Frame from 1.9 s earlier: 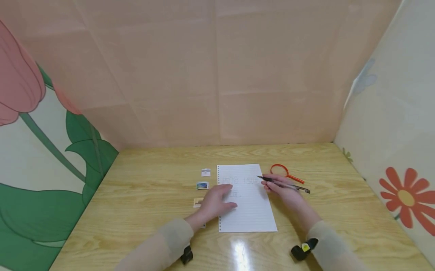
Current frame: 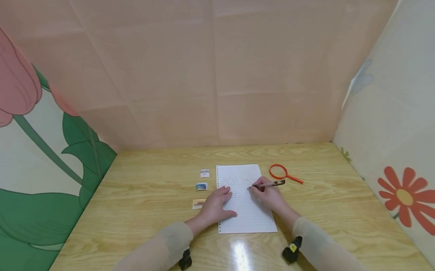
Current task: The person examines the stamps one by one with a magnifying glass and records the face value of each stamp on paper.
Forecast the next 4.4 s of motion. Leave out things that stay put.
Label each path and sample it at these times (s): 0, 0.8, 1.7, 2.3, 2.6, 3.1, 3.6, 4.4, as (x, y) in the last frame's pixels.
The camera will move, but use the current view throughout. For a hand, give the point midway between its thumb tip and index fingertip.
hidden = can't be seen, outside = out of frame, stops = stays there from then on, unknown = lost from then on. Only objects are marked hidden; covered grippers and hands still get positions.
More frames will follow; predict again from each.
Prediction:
black pen: (266, 185) (269, 190) (270, 187) (269, 185) (269, 189) (273, 188) (270, 184) (277, 185)
right hand: (261, 189) (262, 196) (263, 191) (264, 190) (264, 194) (267, 192) (265, 188) (270, 188)

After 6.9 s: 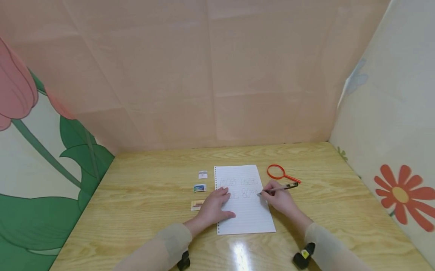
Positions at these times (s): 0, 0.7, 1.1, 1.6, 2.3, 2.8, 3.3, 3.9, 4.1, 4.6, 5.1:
black pen: (278, 189) (276, 188) (275, 189) (277, 190) (294, 188) (301, 195) (297, 198) (306, 195) (313, 191) (319, 192) (320, 194)
right hand: (272, 193) (270, 192) (268, 194) (268, 195) (282, 188) (292, 186) (297, 181) (303, 179) (311, 176) (319, 177) (321, 180)

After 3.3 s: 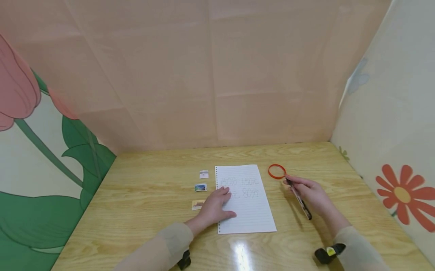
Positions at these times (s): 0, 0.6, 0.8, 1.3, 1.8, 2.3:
black pen: (298, 198) (307, 194) (314, 191) (320, 192) stops
right hand: (298, 180) (304, 179) (312, 176) (320, 176) (322, 179) (321, 181)

